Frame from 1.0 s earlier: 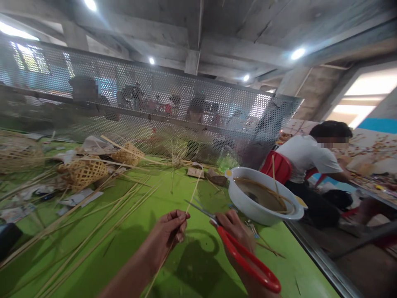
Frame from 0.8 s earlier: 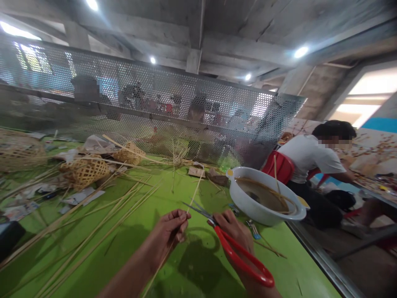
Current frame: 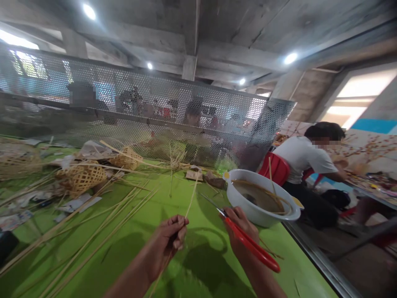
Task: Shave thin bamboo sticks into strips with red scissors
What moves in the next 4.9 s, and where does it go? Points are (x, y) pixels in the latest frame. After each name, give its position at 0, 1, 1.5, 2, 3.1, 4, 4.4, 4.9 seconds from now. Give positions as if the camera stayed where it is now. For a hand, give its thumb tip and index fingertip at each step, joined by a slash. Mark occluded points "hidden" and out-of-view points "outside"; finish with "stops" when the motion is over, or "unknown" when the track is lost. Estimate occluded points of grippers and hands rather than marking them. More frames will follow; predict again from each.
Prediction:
red-handled scissors: hidden (228, 236) (220, 238) (222, 239) (227, 237) (237, 227) (211, 241) (211, 242)
thin bamboo stick: (185, 219) (184, 219) (184, 215) (184, 215) (185, 217) (182, 214) (187, 220) (202, 230)
left hand: (186, 221)/(187, 224) (184, 219)/(186, 224) (187, 217)/(183, 224) (187, 217)/(185, 224) (185, 218)/(187, 225) (182, 215)/(185, 219) (189, 220)/(189, 227) (200, 233)/(196, 240)

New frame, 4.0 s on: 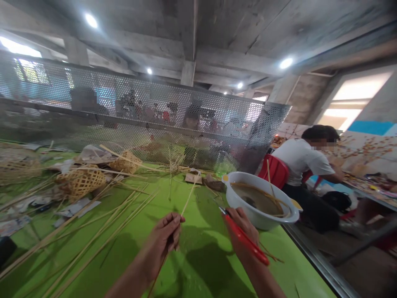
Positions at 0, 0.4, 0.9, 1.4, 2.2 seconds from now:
red-handled scissors: (237, 230) (210, 245) stops
thin bamboo stick: (181, 217) (186, 223) (201, 233) (196, 234) (201, 238)
left hand: (181, 218)/(184, 222) (188, 223)/(188, 230) (199, 236)/(196, 244) (198, 235)/(195, 243) (202, 240)/(199, 249)
right hand: (225, 216)/(225, 217) (219, 228)/(213, 223) (208, 225)/(207, 233) (209, 226)/(209, 234) (211, 224)/(212, 232)

